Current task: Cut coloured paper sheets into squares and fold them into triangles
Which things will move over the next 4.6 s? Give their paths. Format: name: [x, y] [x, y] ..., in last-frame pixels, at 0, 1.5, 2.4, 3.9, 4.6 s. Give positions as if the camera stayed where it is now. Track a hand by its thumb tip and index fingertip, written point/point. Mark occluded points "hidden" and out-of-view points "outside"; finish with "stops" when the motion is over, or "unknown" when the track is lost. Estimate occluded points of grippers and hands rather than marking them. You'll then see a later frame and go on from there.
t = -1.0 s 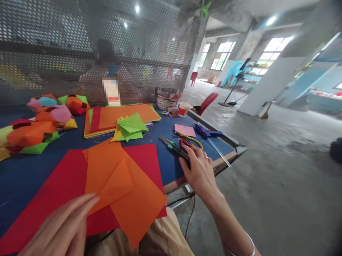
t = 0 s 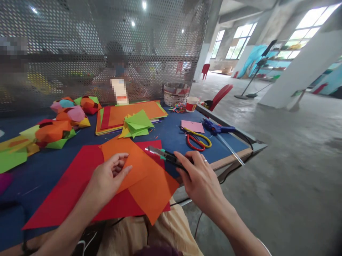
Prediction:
black and green utility knife: [170, 158] [179, 151] stops
left hand: [131, 164]/[127, 157] [113, 215]/[124, 199] [111, 216]/[124, 203] [127, 182]/[122, 176] [109, 192]/[112, 180]
right hand: [181, 167]/[174, 153] [144, 178]/[150, 176] [120, 191]/[137, 184] [140, 177]/[143, 178] [136, 179]/[142, 176]

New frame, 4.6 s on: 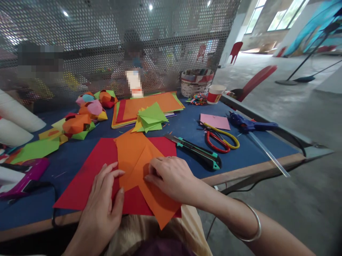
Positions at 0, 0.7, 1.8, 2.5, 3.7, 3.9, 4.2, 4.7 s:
black and green utility knife: [197, 151] [197, 151] [197, 151] [188, 146] [183, 176] [182, 177] [183, 180] [182, 183]
orange paper folded into a triangle: [139, 169] [139, 170] [140, 172] [145, 162] [149, 169] stops
left hand: [120, 186]/[124, 174] [116, 189]/[112, 176] [119, 193]/[113, 175] [141, 170]/[138, 151] [146, 171]/[154, 159] [148, 178]/[159, 164] unknown
right hand: [147, 176]/[152, 173] [148, 176]/[152, 175] [138, 194]/[141, 202] [192, 154]/[190, 144] [208, 182]/[180, 170] [210, 184]/[178, 171] [212, 190]/[176, 175] [212, 195]/[176, 178]

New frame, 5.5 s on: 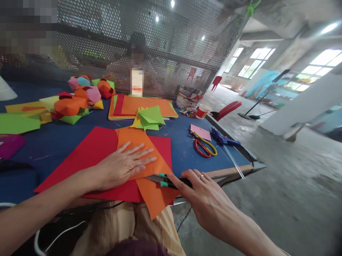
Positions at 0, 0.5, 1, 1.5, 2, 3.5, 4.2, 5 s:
black and green utility knife: [170, 181] [167, 184] [164, 188] [159, 189] [158, 189] [151, 191] [148, 193] [142, 192]
right hand: [195, 192]/[167, 176] [192, 196]/[165, 178] [189, 203]/[163, 182] [186, 207]/[161, 183] [185, 208]/[158, 184] [176, 206]/[152, 185] [172, 206]/[148, 185] [167, 206]/[144, 185]

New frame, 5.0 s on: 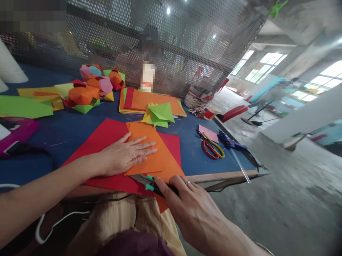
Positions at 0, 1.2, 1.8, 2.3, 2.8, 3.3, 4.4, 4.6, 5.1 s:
black and green utility knife: [157, 187] [155, 187] [153, 188] [189, 154] [196, 148] [199, 152] stops
orange paper folded into a triangle: [145, 164] [145, 164] [145, 164] [145, 164] [144, 160] [153, 155] [172, 120] stops
orange rectangular paper sheet: [148, 144] [148, 144] [148, 144] [148, 144] [148, 144] [148, 144] [147, 148] [148, 148] [145, 153]
left hand: [148, 159]/[157, 150] [146, 159]/[157, 150] [147, 159]/[157, 150] [146, 158]/[156, 150] [151, 165]/[143, 153] [152, 159]/[147, 164] [136, 156]/[138, 156] [132, 155]/[137, 155] [120, 169]/[142, 154]
right hand: [178, 203]/[156, 181] [176, 202]/[154, 181] [173, 201]/[153, 181] [198, 168]/[188, 151] [197, 153]/[193, 142] [163, 155]/[162, 152] [167, 173]/[157, 166] [164, 174]/[151, 167] [170, 164]/[157, 163]

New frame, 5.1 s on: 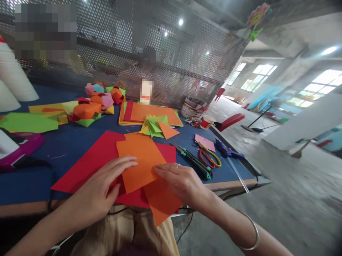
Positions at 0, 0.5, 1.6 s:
orange rectangular paper sheet: [141, 163] [146, 164] [147, 172]
left hand: [117, 179]/[137, 164] [133, 208]/[141, 197] [133, 188]/[128, 169]
right hand: [164, 174]/[153, 173] [168, 177]/[155, 175] [172, 190]/[162, 185]

